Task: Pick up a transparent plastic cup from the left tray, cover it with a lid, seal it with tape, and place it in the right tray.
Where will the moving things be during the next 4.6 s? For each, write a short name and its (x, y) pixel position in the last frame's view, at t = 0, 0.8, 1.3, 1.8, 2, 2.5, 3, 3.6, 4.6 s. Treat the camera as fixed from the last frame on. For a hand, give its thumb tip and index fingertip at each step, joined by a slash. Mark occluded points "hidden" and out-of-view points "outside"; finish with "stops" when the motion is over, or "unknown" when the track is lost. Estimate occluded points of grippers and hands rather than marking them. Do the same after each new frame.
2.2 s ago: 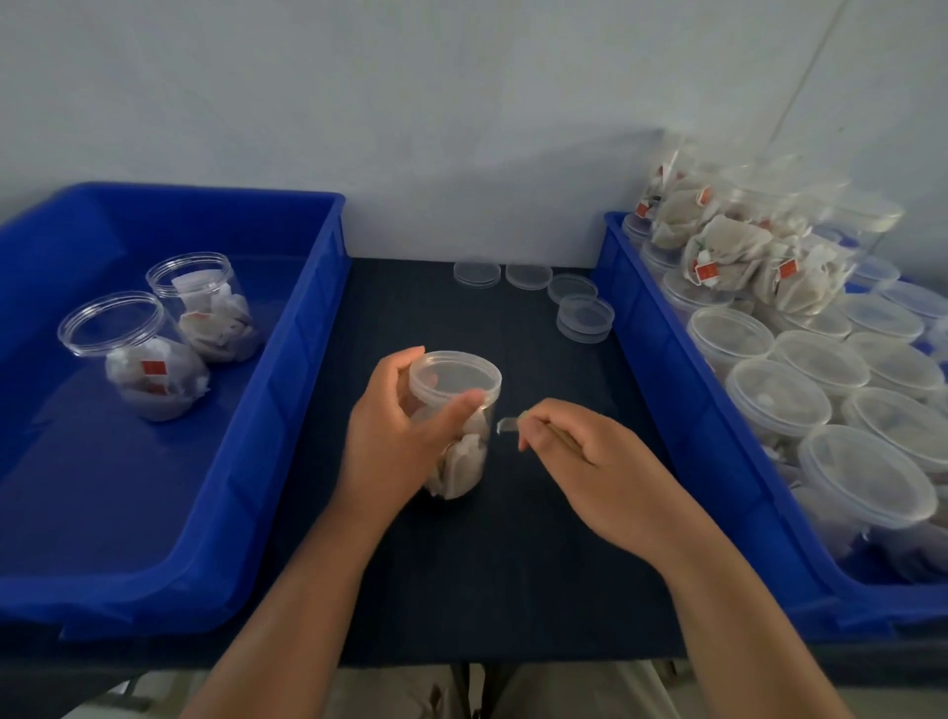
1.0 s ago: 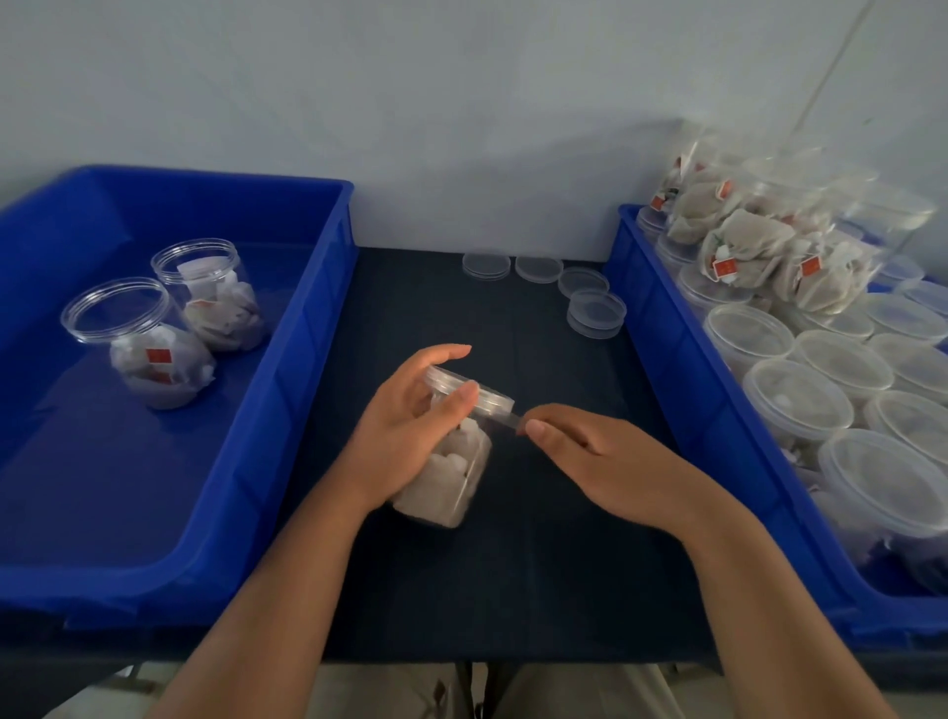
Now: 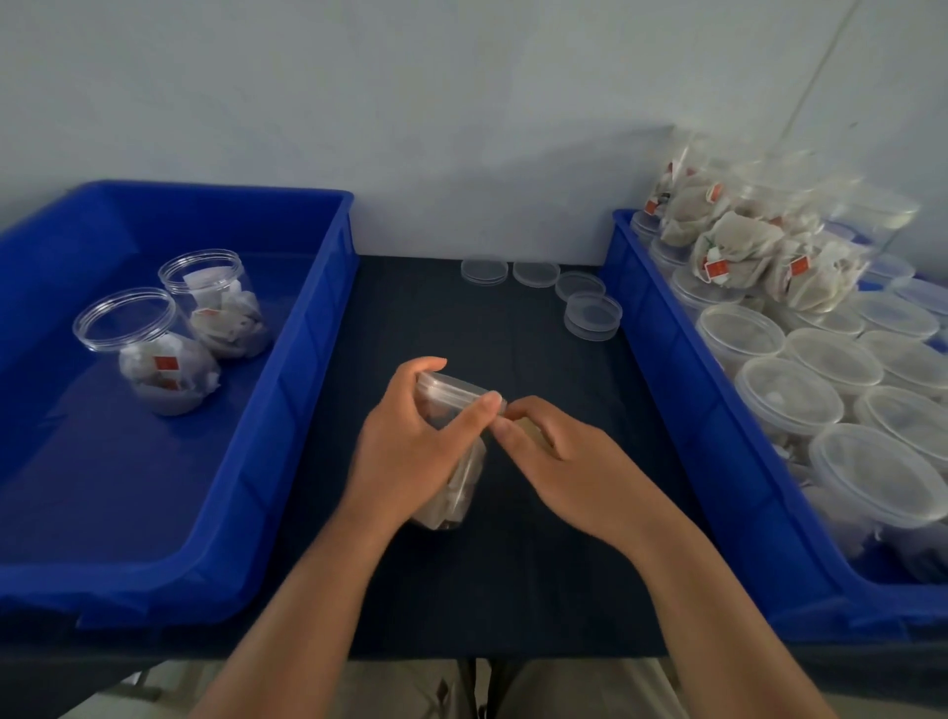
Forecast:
lidded clear cup of tea bags: (449, 449) (446, 456) (449, 451) (437, 451) (441, 457) (450, 449) (429, 439) (440, 460) (428, 446)
roll of tape: (533, 433) (544, 428) (533, 442) (544, 431) (537, 430) (538, 449) (544, 437) (536, 424) (540, 453)
left hand: (495, 399)/(451, 357) (447, 382)/(468, 382) (496, 397)/(454, 361) (454, 378)/(462, 361) (450, 381)/(464, 396) (489, 409)/(446, 355) (468, 388)/(437, 339) (447, 385)/(467, 390) (458, 382)/(444, 359)
right hand: (498, 420)/(491, 422) (507, 414)/(504, 426) (496, 434)/(492, 425) (519, 425)/(504, 439) (504, 425)/(494, 437) (503, 429)/(504, 464) (517, 426)/(496, 426) (505, 424)/(503, 442) (507, 454)/(492, 440)

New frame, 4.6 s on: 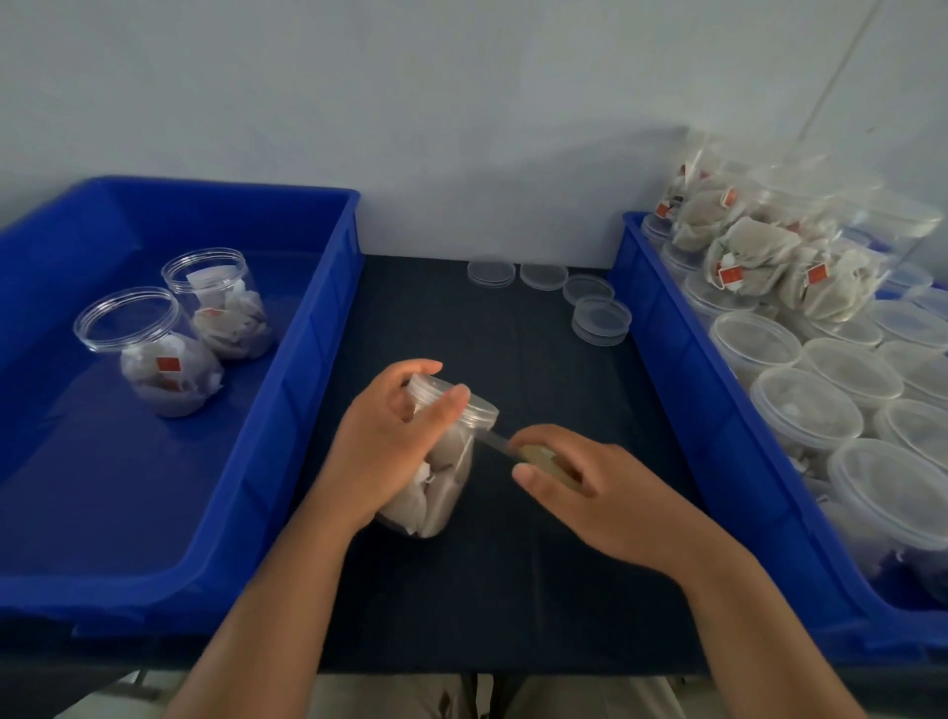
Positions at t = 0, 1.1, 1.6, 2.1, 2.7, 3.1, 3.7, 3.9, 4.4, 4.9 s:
lidded clear cup of tea bags: (436, 455) (452, 458) (441, 450) (443, 446) (455, 452) (449, 444) (433, 416) (433, 411) (431, 420) (434, 424)
roll of tape: (551, 465) (544, 472) (538, 461) (546, 460) (538, 448) (534, 449) (587, 456) (569, 458) (559, 469) (559, 469)
left hand: (467, 391)/(452, 365) (504, 427)/(468, 360) (472, 403)/(458, 344) (510, 424)/(470, 361) (468, 392)/(455, 348) (495, 394)/(451, 355) (490, 397)/(423, 340) (492, 398)/(425, 342) (401, 358)/(423, 355) (403, 354)/(425, 330)
right hand: (517, 466)/(501, 450) (499, 456)/(476, 450) (497, 442)/(479, 457) (501, 441)/(482, 444) (501, 435)/(492, 457) (498, 433)/(509, 477) (524, 457)/(518, 402) (501, 473)/(502, 436) (421, 386)/(451, 337) (474, 399)/(478, 354)

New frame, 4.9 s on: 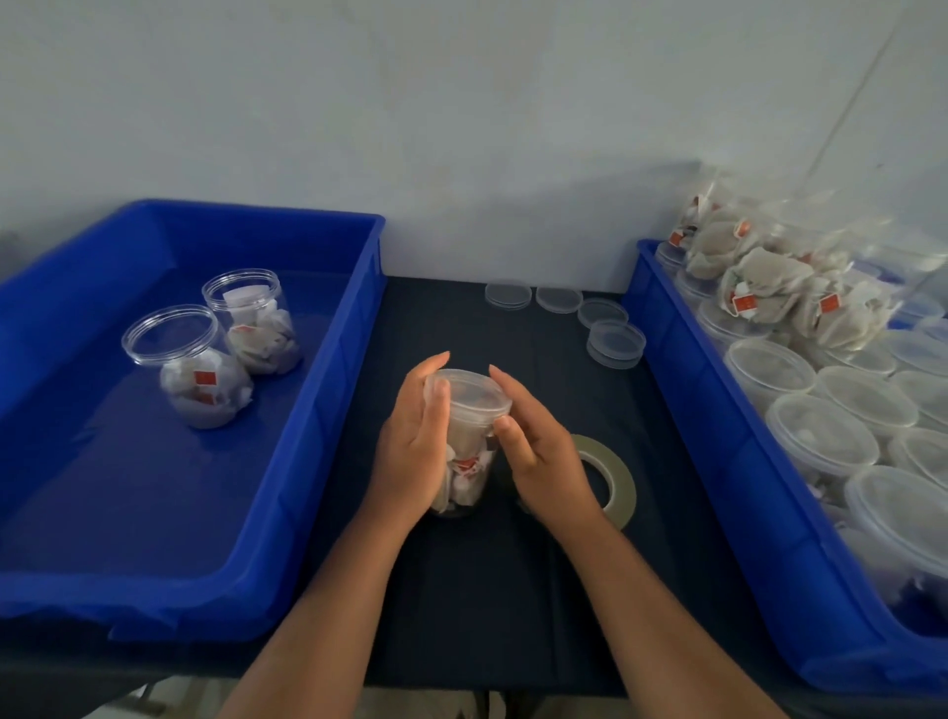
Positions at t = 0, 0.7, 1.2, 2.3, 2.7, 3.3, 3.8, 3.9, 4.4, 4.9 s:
lidded clear cup of tea bags: (465, 440) (597, 376) (814, 294) hidden hidden (807, 293) stops
clear cup of tea bags: (190, 368) (190, 368) (190, 368) (190, 368) (165, 367) (173, 250) (534, 400) (549, 403) (586, 429) (567, 433)
clear round plastic lid: (616, 340) (616, 340) (616, 340) (616, 340) (616, 340) (616, 340) (616, 340) (616, 340) (618, 335) (588, 346)
clear round plastic lid: (613, 353) (613, 353) (613, 353) (613, 353) (613, 353) (613, 353) (613, 353) (613, 353) (613, 353) (591, 352)
left hand: (432, 373)/(450, 351) (536, 318)/(539, 269) (587, 391)/(578, 409) (401, 375)/(412, 373) (224, 326)/(176, 288) (214, 246)/(186, 249) (570, 427)/(526, 400) (589, 418)/(556, 391) (599, 365)/(612, 326) (612, 363)/(586, 358)
right hand: (496, 418)/(500, 374) (560, 386)/(620, 301) (784, 281)/(853, 257) (460, 489)/(484, 528) (463, 481)/(489, 527) (476, 471)/(505, 521) (481, 446)/(541, 349) (495, 440)/(548, 370) (535, 444)/(599, 387) (523, 450)/(587, 391)

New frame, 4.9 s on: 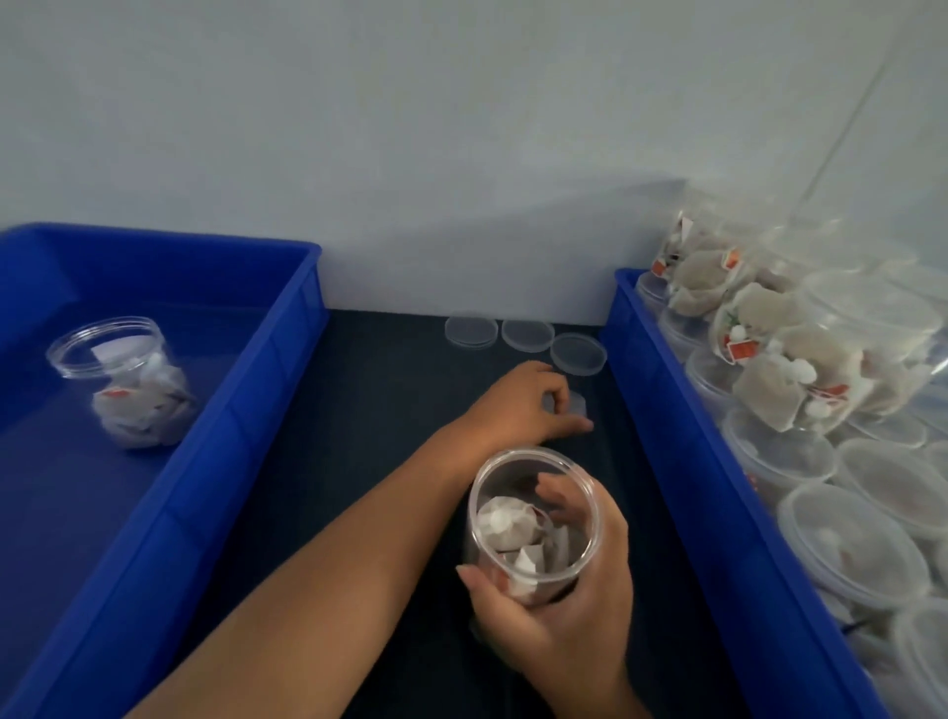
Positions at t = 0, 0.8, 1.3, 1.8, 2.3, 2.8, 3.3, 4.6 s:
clear cup of tea bags: (529, 537) (449, 583) (443, 579) (435, 588) (437, 598) (498, 585) (483, 603) (369, 603)
clear round plastic lid: (560, 402) (386, 458) (419, 560) (412, 557) (422, 586) (482, 585) (456, 577) (358, 564)
clear round plastic lid: (563, 412) (473, 463) stops
left hand: (588, 426)/(558, 420) (341, 390)/(366, 395) (466, 542)/(472, 473) (519, 614)/(454, 494) (496, 660)/(518, 547) (581, 616)/(556, 602) (590, 600)/(512, 512) (435, 617)/(401, 478)
right hand: (470, 569)/(556, 472) (387, 678)/(450, 523) (359, 674)/(429, 526) (355, 653)/(402, 552) (389, 649)/(415, 547) (426, 628)/(439, 568) (406, 613)/(436, 575) outside/(520, 626)

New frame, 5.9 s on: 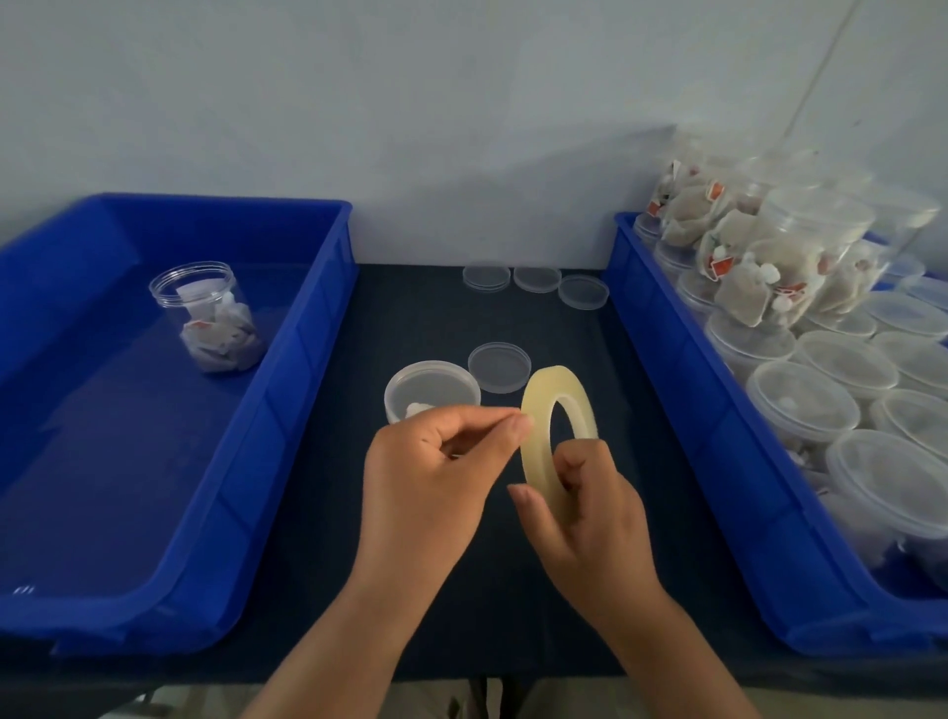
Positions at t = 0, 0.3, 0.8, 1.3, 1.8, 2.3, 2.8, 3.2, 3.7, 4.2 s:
roll of tape: (560, 442) (555, 453) (534, 427) (531, 429) (534, 437) (539, 424) (534, 424) (526, 445) (527, 426) (525, 445)
clear cup of tea bags: (432, 420) (432, 420) (432, 428) (451, 443) (449, 442) (441, 453) (458, 454) (445, 449) (440, 461) (445, 447)
clear round plastic lid: (432, 394) (432, 394) (432, 397) (459, 388) (459, 386) (455, 393) (475, 394) (454, 392) (462, 404) (461, 399)
left hand: (522, 423)/(525, 413) (516, 424)/(516, 426) (483, 439)/(390, 364) (469, 393)/(445, 349) (485, 406)/(447, 360) (452, 390)/(451, 373) (456, 386)/(455, 360) (470, 390)/(445, 356) (444, 385)/(464, 394) (508, 420)/(435, 359)
right hand: (508, 486)/(546, 476) (514, 466)/(540, 390) (513, 438)/(512, 468) (494, 412)/(508, 453) (498, 416)/(499, 453) (497, 416)/(497, 422) (497, 410)/(480, 404) (482, 454)/(491, 404) (502, 425)/(493, 377) (493, 429)/(483, 398)

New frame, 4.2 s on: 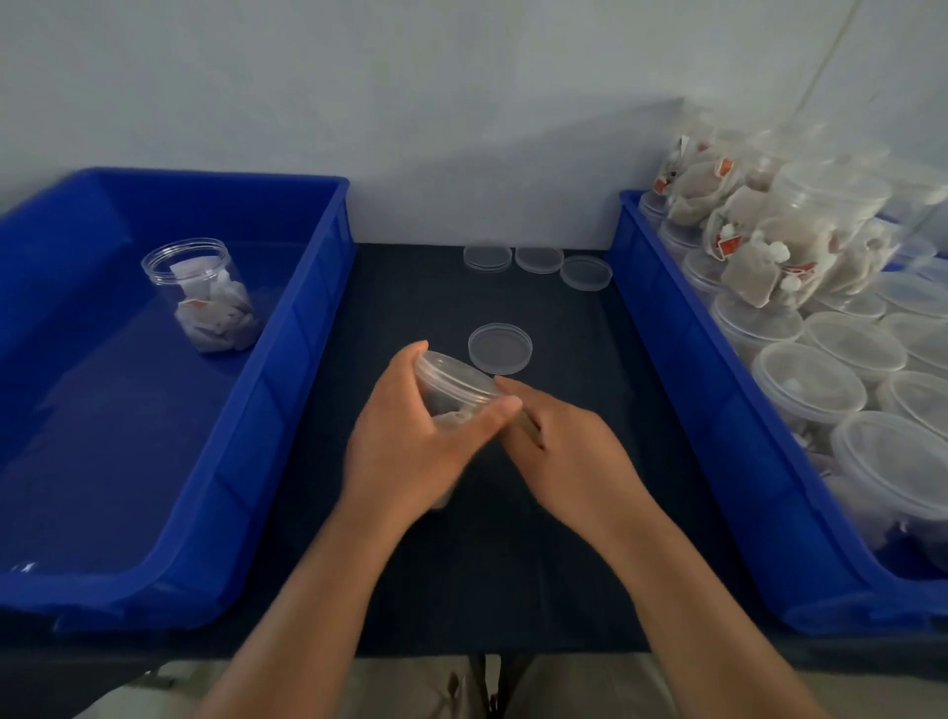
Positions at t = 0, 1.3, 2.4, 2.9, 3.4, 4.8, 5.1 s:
clear cup of tea bags: (444, 427) (436, 432) (444, 432) (440, 445) (443, 435) (444, 436) (466, 430)
clear round plastic lid: (461, 378) (453, 374) (457, 378) (460, 386) (461, 383) (462, 381) (485, 384)
left hand: (509, 399)/(435, 338) (480, 379)/(443, 338) (496, 393)/(447, 338) (442, 360)/(473, 388) (506, 399)/(450, 332) (484, 411)/(466, 351) (532, 415)/(484, 351)
right hand: (493, 409)/(483, 378) (492, 434)/(498, 375) (490, 425)/(494, 364) (504, 411)/(481, 366) (493, 427)/(491, 370) (499, 408)/(489, 370) (511, 412)/(499, 377)

